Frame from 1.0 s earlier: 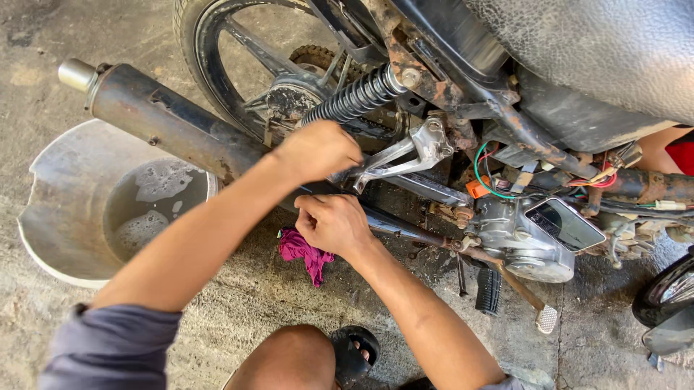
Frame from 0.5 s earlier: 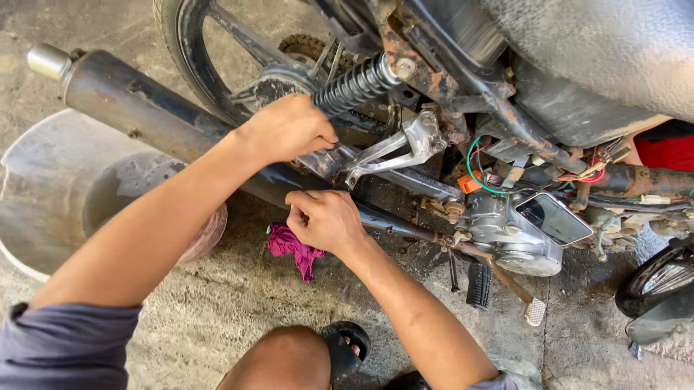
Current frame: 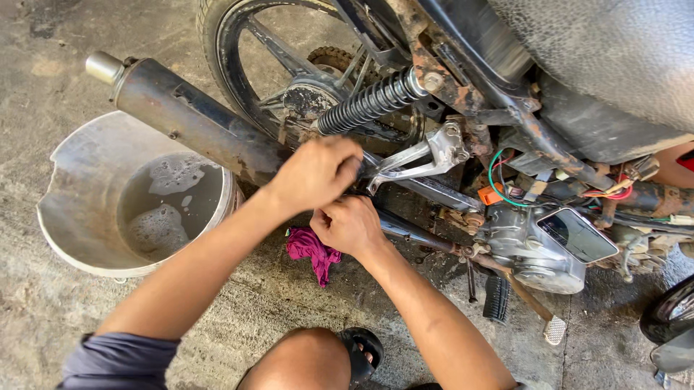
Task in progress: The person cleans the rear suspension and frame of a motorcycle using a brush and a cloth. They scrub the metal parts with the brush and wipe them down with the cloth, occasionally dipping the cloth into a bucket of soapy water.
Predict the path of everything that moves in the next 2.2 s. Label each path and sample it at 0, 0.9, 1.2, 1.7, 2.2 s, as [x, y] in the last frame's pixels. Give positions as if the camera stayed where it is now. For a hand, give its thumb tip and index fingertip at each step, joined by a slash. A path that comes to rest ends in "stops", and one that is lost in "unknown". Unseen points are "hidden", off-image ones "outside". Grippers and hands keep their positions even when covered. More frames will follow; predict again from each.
small scrubbing brush: [325, 138] [367, 175] [365, 176] [341, 162] [338, 165]
left hand: [358, 169]/[361, 167] [356, 188]/[370, 170] [359, 188]/[372, 170] [349, 168]/[358, 165] [320, 176]/[337, 178]
right hand: [321, 210]/[328, 219] [319, 215]/[333, 228] [321, 214]/[332, 227] [322, 208]/[314, 208] [323, 211]/[312, 208]

